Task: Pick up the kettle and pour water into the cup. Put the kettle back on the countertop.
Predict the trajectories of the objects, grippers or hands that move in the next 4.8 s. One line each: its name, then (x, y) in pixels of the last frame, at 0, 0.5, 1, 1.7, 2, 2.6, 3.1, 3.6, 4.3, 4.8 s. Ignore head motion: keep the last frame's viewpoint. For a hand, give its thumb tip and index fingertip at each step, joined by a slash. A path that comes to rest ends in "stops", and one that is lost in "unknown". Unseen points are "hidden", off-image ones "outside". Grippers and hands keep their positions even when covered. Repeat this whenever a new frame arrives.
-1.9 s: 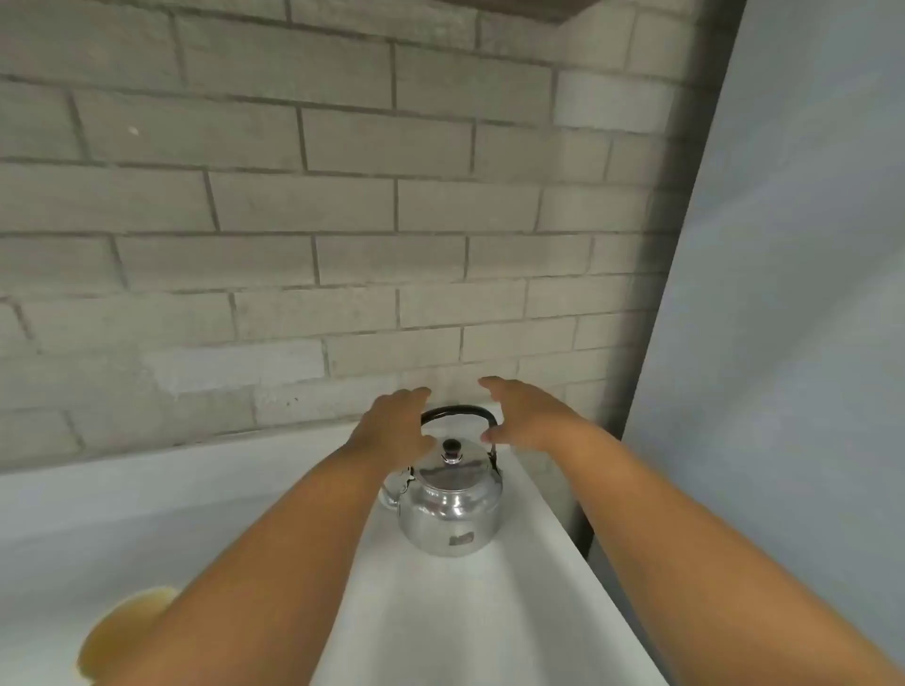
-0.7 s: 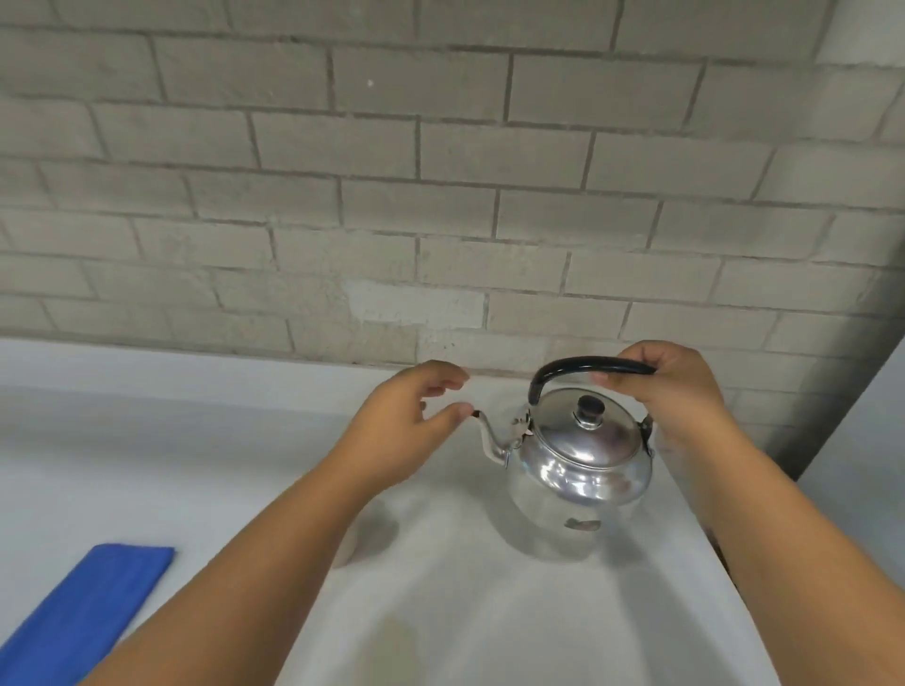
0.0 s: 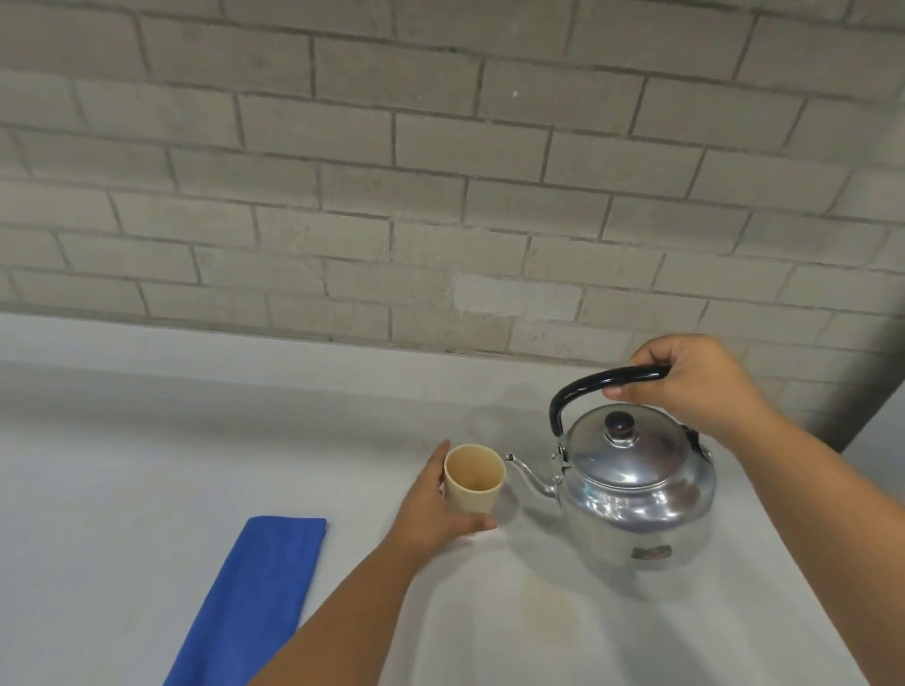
silver kettle with black handle: (635, 492) (609, 492) (610, 485) (619, 485) (621, 484) (622, 482) (621, 486) (621, 490) (719, 486) (712, 458)
left hand: (498, 529)/(455, 443) (488, 516)/(471, 458) (488, 518)/(471, 459) (491, 518)/(473, 459) (491, 519)/(473, 458) (491, 519)/(473, 458) (490, 520)/(475, 460) (490, 516)/(437, 424) (713, 393)/(714, 380) (720, 381)/(723, 380)
right hand: (599, 395)/(624, 387) (548, 404)/(577, 393) (539, 399)/(567, 385) (541, 394)/(568, 380) (543, 393)/(571, 380) (541, 390)/(569, 376) (551, 394)/(579, 382) (591, 403)/(625, 395) (740, 403)/(749, 389) (762, 389)/(744, 381)

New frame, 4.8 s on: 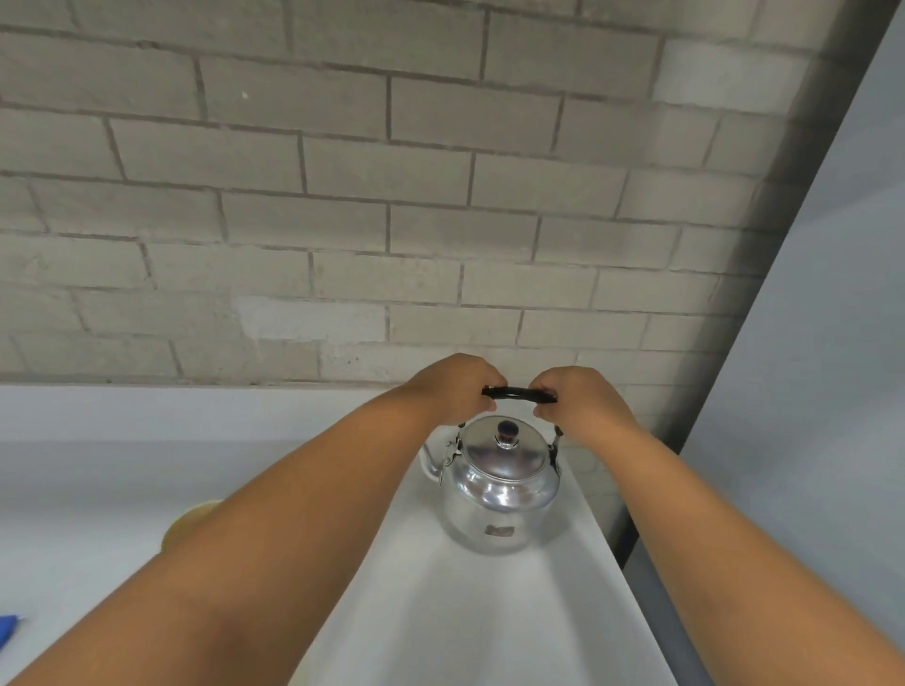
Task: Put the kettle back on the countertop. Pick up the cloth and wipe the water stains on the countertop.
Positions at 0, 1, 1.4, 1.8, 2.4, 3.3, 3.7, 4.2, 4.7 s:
silver kettle with black handle: (501, 484) (499, 468) (491, 464) stops
blue folded cloth: (6, 629) (6, 629) (6, 629) (6, 629) outside outside outside outside outside
left hand: (492, 400)/(501, 399) (488, 395)/(492, 370) (362, 424)/(352, 374) outside outside outside outside outside outside
right hand: (541, 406)/(527, 397) (522, 405)/(519, 372) (385, 426)/(384, 350) outside outside outside outside/(348, 673) (243, 671)/(275, 609) outside

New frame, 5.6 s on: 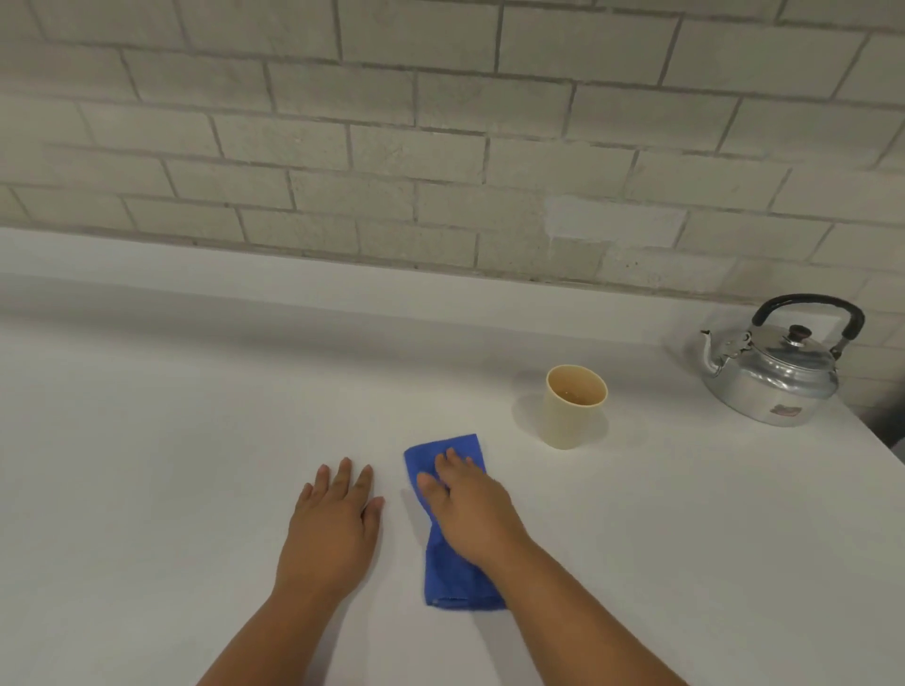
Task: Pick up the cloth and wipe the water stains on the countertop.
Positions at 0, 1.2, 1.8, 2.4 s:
blue folded cloth: (454, 526) (427, 504) (367, 483) (364, 484)
left hand: (373, 494)/(363, 460) (416, 512)/(392, 529) (343, 499)/(332, 465) (351, 489)/(328, 519)
right hand: (426, 475)/(441, 448) (419, 436)/(419, 427) (375, 414)/(367, 410) (372, 417)/(386, 379)

